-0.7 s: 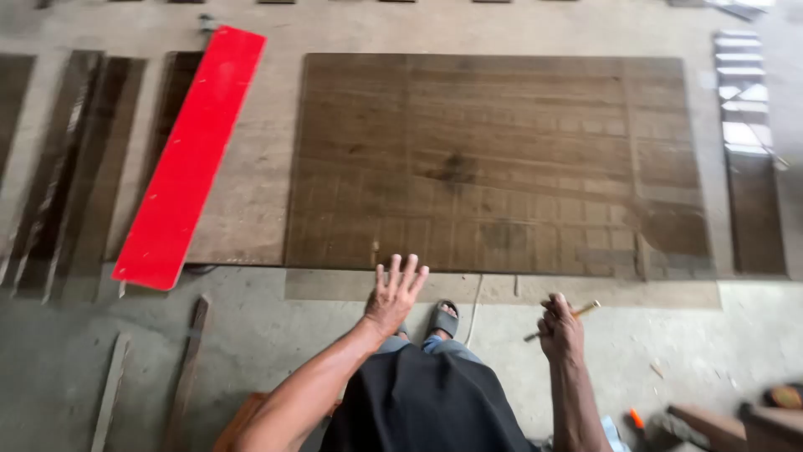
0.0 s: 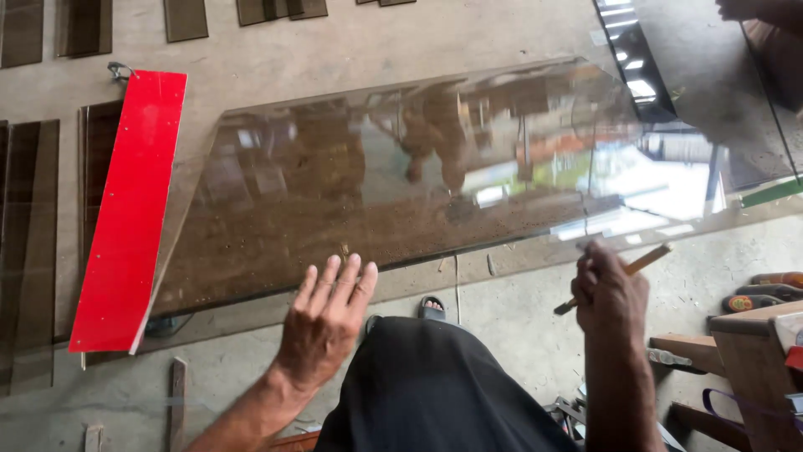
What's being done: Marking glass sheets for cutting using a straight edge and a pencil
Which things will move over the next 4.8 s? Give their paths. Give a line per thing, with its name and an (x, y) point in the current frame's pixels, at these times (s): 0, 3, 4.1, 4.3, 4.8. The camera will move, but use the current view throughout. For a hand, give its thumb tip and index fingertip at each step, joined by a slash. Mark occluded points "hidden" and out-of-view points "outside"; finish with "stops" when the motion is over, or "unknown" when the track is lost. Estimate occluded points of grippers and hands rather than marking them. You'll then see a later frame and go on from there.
red straight edge: (130, 211) (130, 211) (130, 211) (130, 211) (142, 185)
yellow pencil-style glass cutter: (614, 279) hidden (617, 89) (571, 117) (529, 161)
large tinted glass sheet: (427, 195) (439, 116) (439, 155) (431, 146) (432, 156)
left hand: (355, 289)/(373, 267) (194, 115)/(186, 154) (225, 149)/(233, 176) (231, 143)/(233, 167) (168, 206)/(90, 213)
right hand: (589, 246)/(581, 255) (636, 74)/(638, 70) (617, 103)/(605, 92) (562, 118)/(568, 122) (514, 161)/(529, 159)

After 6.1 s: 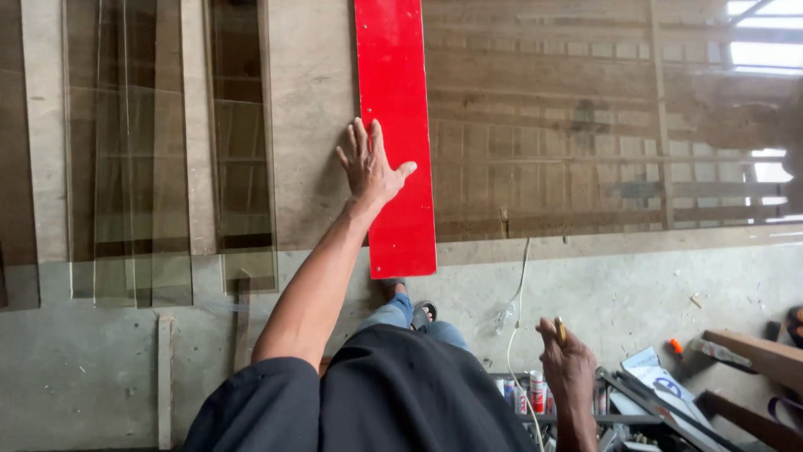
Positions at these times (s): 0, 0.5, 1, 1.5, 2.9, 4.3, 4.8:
red straight edge: (394, 100) (408, 118) (393, 114) (384, 144) (367, 99) (372, 74) (382, 120)
yellow pencil-style glass cutter: (560, 331) (593, 299) (591, 275) (584, 301) (467, 234) (433, 3) (434, 196)
left hand: (414, 165)/(372, 121) (390, 235)/(363, 237) (399, 250)/(392, 253) (392, 270)/(385, 273) (428, 208)/(437, 202) (407, 148)/(370, 75) (407, 142)/(372, 82)
right hand: (545, 322)/(538, 328) (604, 261)/(582, 269) (596, 244)/(591, 248) (592, 269)/(583, 274) (451, 207)/(441, 199) outside (426, 177)/(423, 172)

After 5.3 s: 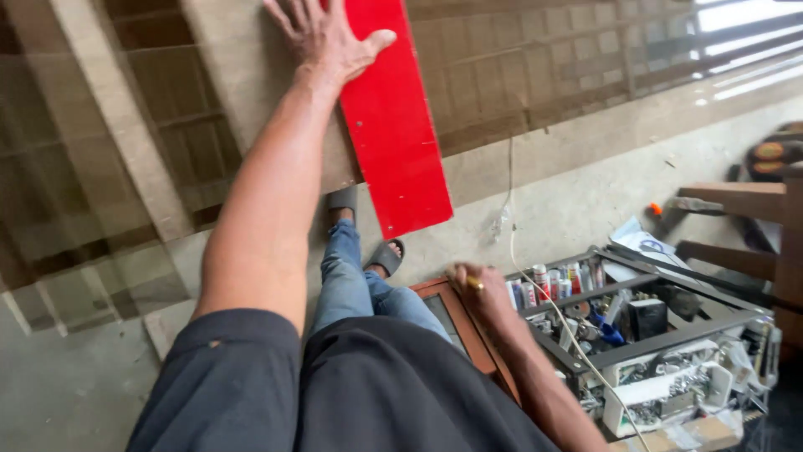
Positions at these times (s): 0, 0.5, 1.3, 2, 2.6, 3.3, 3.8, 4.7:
red straight edge: (374, 56) (387, 71) (373, 26) (365, 35) (219, 68) (388, 48) (399, 13) (432, 33)
yellow pencil-style glass cutter: (469, 281) (473, 227) (458, 210) (459, 245) (469, 294) (498, 315) (550, 282) (762, 183)
narrow tinted glass strip: hidden hidden hidden hidden (209, 68) (198, 52) stops
left hand: (392, 34)/outside (453, 165)/(431, 109) (462, 193)/(442, 132) (405, 185)/(387, 197) (297, 205)/(276, 212) (410, 181)/(405, 197) (434, 99)/(383, 15) (612, 169)/(607, 167)
right hand: (460, 273)/(460, 286) (476, 229)/(466, 213) (478, 194)/(455, 201) (484, 221)/(450, 232) (479, 273)/(462, 283) (505, 298)/(486, 308) (545, 276)/(532, 283) (730, 161)/(678, 151)

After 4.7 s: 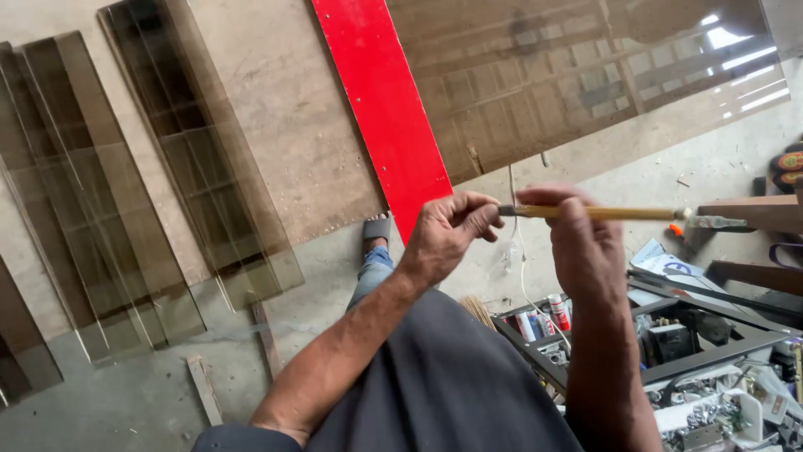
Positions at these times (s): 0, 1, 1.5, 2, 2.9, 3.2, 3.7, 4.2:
red straight edge: (379, 94) (379, 94) (379, 94) (379, 94) (374, 66) (373, 59) (372, 56) (372, 68)
yellow pencil-style glass cutter: (592, 213) (759, 318) (704, 326) (680, 279) outside outside outside (414, 23)
left hand: (499, 209)/(501, 207) (516, 176)/(613, 171) (513, 166)/(621, 156) (569, 234)/(568, 241) (410, 98)/(360, 53) (410, 102)/(360, 51) (407, 102)/(358, 51) (401, 91)/(358, 56)
right hand: (565, 199)/(532, 193) (715, 313)/(664, 286) (618, 294)/(615, 283) (635, 261)/(613, 248) outside outside outside (401, 7)/(394, 14)

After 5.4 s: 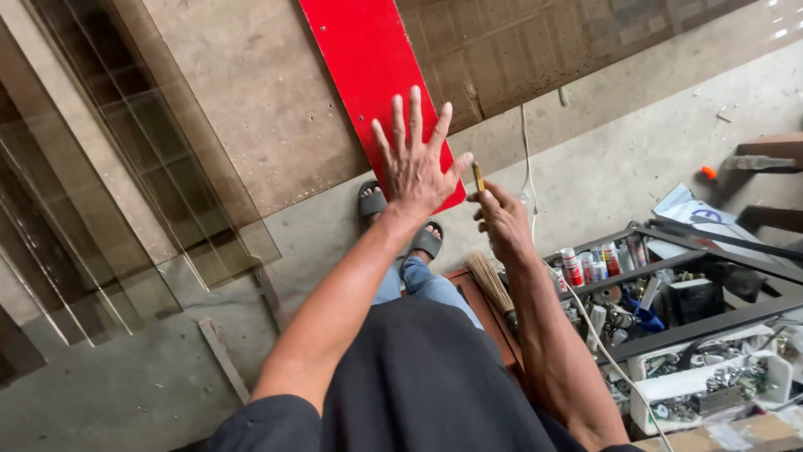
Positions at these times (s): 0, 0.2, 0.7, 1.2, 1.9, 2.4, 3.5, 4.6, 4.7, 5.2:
red straight edge: (370, 56) (372, 45) (359, 17) (359, 43) (237, 78) (367, 29) outside outside outside outside
yellow pencil-style glass cutter: (479, 188) (466, 190) (467, 182) (471, 199) (475, 260) (512, 271) (693, 73) outside outside outside
narrow tinted glass strip: hidden hidden hidden hidden (256, 72) (257, 52) stops
left hand: (475, 155)/(449, 105) (472, 161)/(449, 111) (472, 162)/(451, 110) (399, 188)/(382, 203) (308, 191)/(301, 212) (412, 145)/(409, 172) (557, 130)/(567, 151) (436, 9)/outside (451, 22)/outside (449, 19)/outside
right hand: (484, 191)/(478, 180) (481, 179)/(464, 169) (486, 163)/(465, 174) (503, 170)/(464, 181) (487, 239)/(468, 251) (523, 256)/(507, 264) (743, 30)/(702, 24) outside outside outside

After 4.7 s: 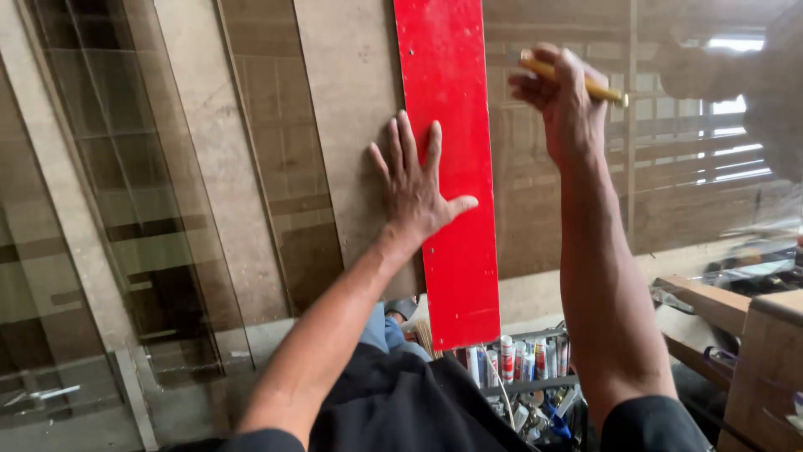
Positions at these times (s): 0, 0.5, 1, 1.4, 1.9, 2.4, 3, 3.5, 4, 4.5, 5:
red straight edge: (450, 138) (437, 97) (434, 101) (450, 172) (460, 229) (490, 266) (487, 233) (468, 220) (406, 258) (325, 291) (514, 248)
yellow pencil-style glass cutter: (571, 79) outside (520, 101) (519, 196) (517, 372) (508, 329) (499, 319) (494, 320) (483, 374) (482, 385) (517, 417)
narrow tinted glass strip: hidden hidden hidden hidden hidden hidden hidden hidden (379, 197) (300, 228) (326, 211)
left hand: (476, 206)/(435, 122) (476, 206)/(433, 117) (471, 207)/(428, 118) (476, 196)/(429, 117) (474, 199)/(425, 139) (519, 308)/(506, 258) (508, 312)/(505, 265) (452, 305)/(411, 287) (421, 313)/(405, 319) (322, 326)/(314, 341) (485, 287)/(461, 290)
right hand: (558, 52)/(533, 50) outside outside (511, 184)/(501, 171) (505, 359)/(494, 345) (512, 333)/(500, 324) (521, 310)/(497, 308) (525, 309)/(490, 305) (501, 360)/(477, 363) (491, 373)/(478, 375) (528, 406)/(513, 405)

